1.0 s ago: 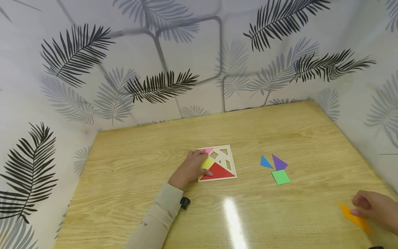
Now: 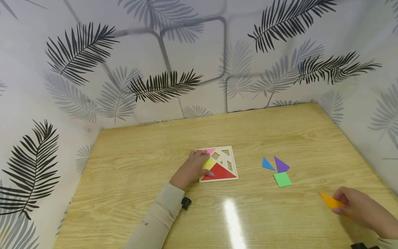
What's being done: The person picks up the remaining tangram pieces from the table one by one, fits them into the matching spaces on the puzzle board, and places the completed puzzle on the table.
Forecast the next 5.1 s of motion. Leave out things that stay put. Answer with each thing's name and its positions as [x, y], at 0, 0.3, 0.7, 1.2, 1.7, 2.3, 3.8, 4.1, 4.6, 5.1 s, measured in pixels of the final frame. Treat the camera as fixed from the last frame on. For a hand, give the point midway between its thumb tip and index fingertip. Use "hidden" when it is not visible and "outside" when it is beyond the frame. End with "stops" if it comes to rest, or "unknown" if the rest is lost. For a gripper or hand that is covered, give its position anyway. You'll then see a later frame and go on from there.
orange parallelogram tangram piece: [335, 203] [328, 201] [320, 190] [304, 175] [287, 171] [261, 168] [241, 167] [237, 162] [233, 160] [232, 162]
right hand: [323, 198] [318, 194] [310, 184] [297, 171] [281, 167] [258, 165] [235, 158] [233, 153] [230, 151] [227, 152]

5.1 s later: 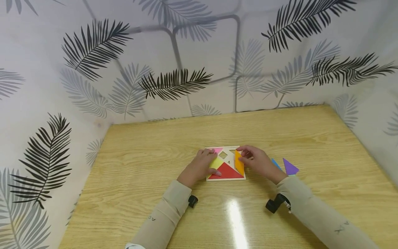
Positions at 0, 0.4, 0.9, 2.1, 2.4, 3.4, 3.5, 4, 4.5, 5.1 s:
right hand: [235, 152] [233, 155] [233, 157] [232, 159] [233, 159] [233, 162] [233, 162] [233, 162] [236, 164] [259, 162]

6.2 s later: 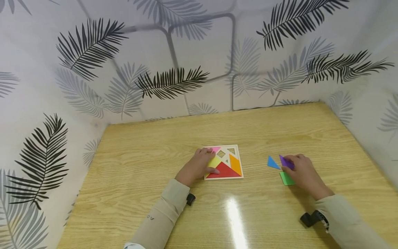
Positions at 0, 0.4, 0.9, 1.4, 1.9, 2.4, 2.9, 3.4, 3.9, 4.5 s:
green square tangram piece: [287, 178] [287, 178] [287, 176] [287, 171] [287, 171] [285, 176] [268, 170] [247, 165] [234, 159] [226, 157]
right hand: [278, 159] [277, 158] [277, 158] [278, 159] [278, 166] [279, 168] [267, 163] [248, 159] [236, 153] [228, 152]

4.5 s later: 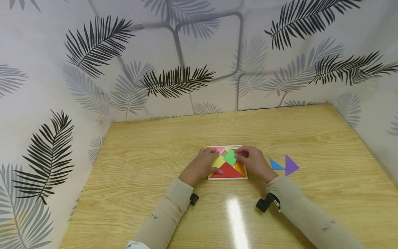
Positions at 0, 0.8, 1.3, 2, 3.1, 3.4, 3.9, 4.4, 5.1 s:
right hand: [233, 152] [230, 154] [227, 153] [226, 153] [225, 153] [225, 153] [225, 153] [231, 156] [257, 157]

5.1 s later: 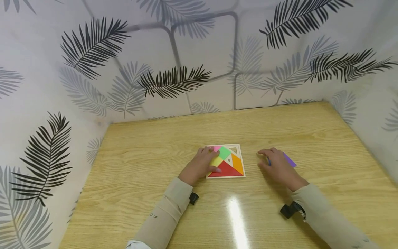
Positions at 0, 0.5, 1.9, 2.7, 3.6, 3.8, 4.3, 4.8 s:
small blue triangle tangram piece: [270, 163] [273, 162] [268, 162] [256, 162] [234, 159] [233, 160] [229, 159] [228, 159]
right hand: [255, 155] [264, 158] [262, 157] [253, 154] [233, 152] [231, 153] [229, 152] [228, 152]

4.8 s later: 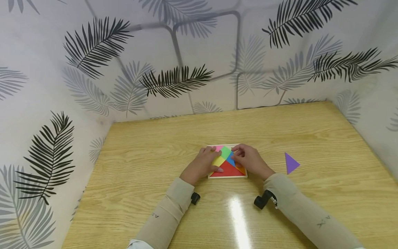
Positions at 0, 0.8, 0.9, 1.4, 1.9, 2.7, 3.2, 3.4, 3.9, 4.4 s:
purple triangle tangram piece: [290, 164] [290, 164] [290, 164] [290, 164] [290, 164] [290, 164] [290, 164] [290, 164] [296, 162] [299, 162]
right hand: [230, 152] [230, 155] [230, 156] [229, 157] [228, 159] [229, 163] [249, 159] [261, 158] [283, 157] [290, 160]

